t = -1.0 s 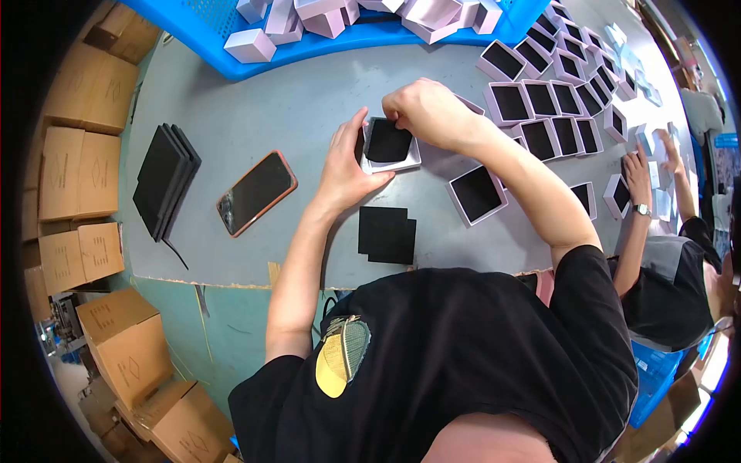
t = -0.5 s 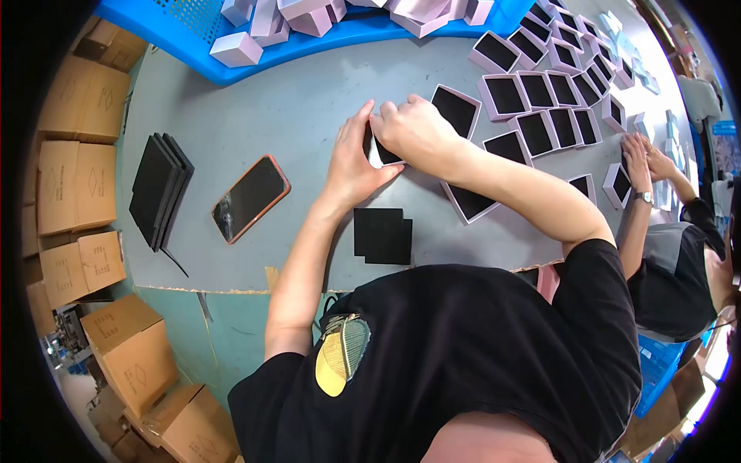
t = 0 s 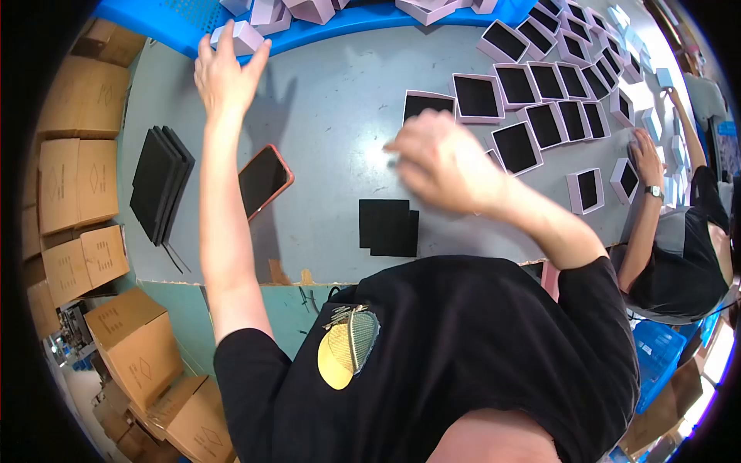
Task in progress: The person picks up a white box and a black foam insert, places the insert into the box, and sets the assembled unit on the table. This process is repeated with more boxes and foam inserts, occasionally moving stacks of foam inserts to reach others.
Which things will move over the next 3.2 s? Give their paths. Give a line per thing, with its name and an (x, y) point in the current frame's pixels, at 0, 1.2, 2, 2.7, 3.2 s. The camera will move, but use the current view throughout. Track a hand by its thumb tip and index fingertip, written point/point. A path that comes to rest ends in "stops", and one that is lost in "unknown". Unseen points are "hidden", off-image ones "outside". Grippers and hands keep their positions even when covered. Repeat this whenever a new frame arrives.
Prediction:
small white box: (237, 38) (420, 130) (431, 127) stops
black foam insert: (383, 221) (418, 129) (430, 125) stops
small white box: hidden hidden (353, 146) (399, 130) (484, 123)
black foam insert: (397, 236) (397, 236) (366, 102) (401, 129) (487, 122)
left hand: (268, 49)/(237, 21) (370, 127)/(349, 63) (354, 162)/(335, 111) (409, 177)/(412, 93) (479, 149)/(502, 98)
right hand: (404, 170)/(395, 153) (419, 113)/(422, 111) (389, 87)/(386, 72) (501, 185)/(524, 133) (588, 160)/(613, 146)

